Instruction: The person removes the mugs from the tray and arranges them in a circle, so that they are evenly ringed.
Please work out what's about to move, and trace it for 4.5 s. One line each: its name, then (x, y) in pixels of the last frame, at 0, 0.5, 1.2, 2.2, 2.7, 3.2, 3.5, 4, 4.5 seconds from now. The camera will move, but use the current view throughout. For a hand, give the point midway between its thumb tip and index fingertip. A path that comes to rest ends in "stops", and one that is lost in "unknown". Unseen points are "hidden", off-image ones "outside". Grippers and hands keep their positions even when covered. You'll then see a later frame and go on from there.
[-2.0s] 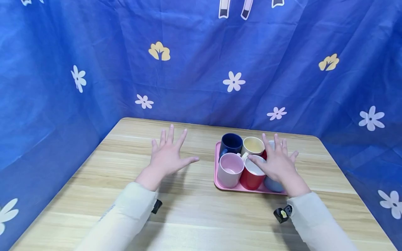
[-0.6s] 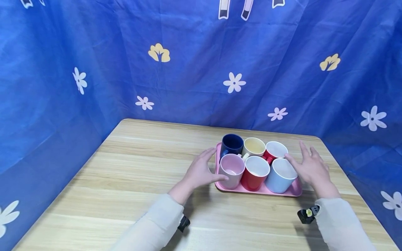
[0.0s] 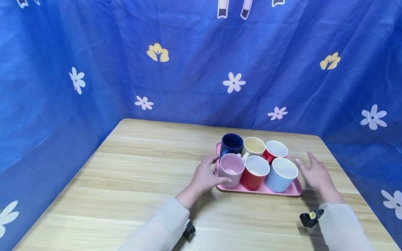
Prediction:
pink mug: (231, 171) (231, 171) (232, 171) (233, 169) (228, 161) (214, 146) (203, 145) (195, 146) (191, 143)
left hand: (215, 168) (217, 169) (220, 170) (220, 168) (216, 160) (201, 145) (191, 143) (182, 143) (179, 139)
right hand: (295, 156) (294, 166) (288, 179) stops

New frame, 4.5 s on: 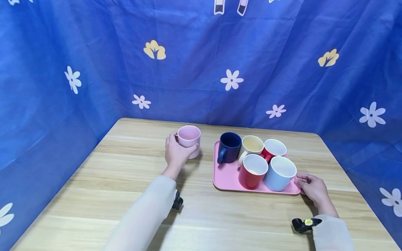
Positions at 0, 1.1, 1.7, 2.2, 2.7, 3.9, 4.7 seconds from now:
pink mug: (189, 142) (186, 135) (184, 135) stops
left hand: (177, 139) (175, 133) (173, 134) (170, 133) (168, 134) (183, 126) (220, 142)

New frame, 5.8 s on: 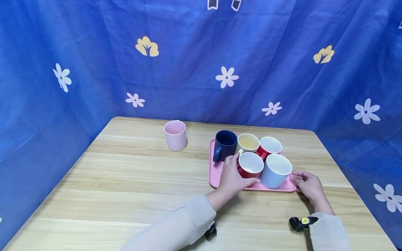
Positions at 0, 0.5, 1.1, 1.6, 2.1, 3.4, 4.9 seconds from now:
red mug with white inside: (249, 169) (250, 170) (249, 168) (250, 162) (243, 149) (188, 146) (153, 155)
left hand: (239, 166) (241, 165) (240, 163) (241, 155) (235, 143) (177, 139) (140, 148)

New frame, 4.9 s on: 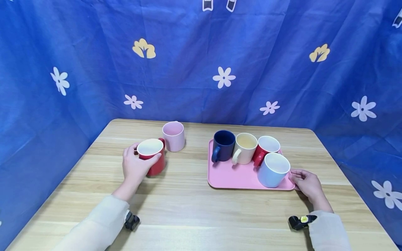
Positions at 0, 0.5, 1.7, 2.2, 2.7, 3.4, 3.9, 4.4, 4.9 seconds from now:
red mug with white inside: (151, 156) (148, 150) (151, 144) stops
left hand: (138, 149) (135, 144) (139, 137) (140, 137) (139, 137) (140, 118) (170, 112) (205, 125) (229, 138)

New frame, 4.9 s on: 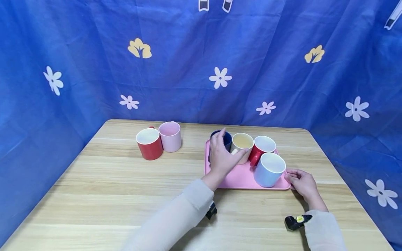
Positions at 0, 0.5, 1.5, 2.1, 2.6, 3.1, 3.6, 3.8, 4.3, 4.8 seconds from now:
light blue mug: (270, 169) (270, 169) (270, 170) (271, 170) (271, 169) (269, 170) (271, 166) (268, 159) (250, 138) (223, 126)
left hand: (226, 138) (245, 151) (261, 164) (263, 165) (263, 165) (261, 165) (263, 159) (260, 152) (241, 131) (214, 118)

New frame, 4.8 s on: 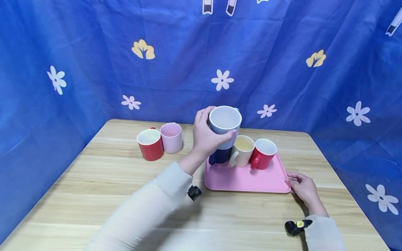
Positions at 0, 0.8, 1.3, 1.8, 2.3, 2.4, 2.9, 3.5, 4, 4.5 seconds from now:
light blue mug: (224, 128) (195, 134) (190, 144) stops
left hand: (216, 120) (185, 128) (180, 138) (179, 141) (179, 140) (179, 140) (179, 139) (179, 140) (181, 142) (198, 151)

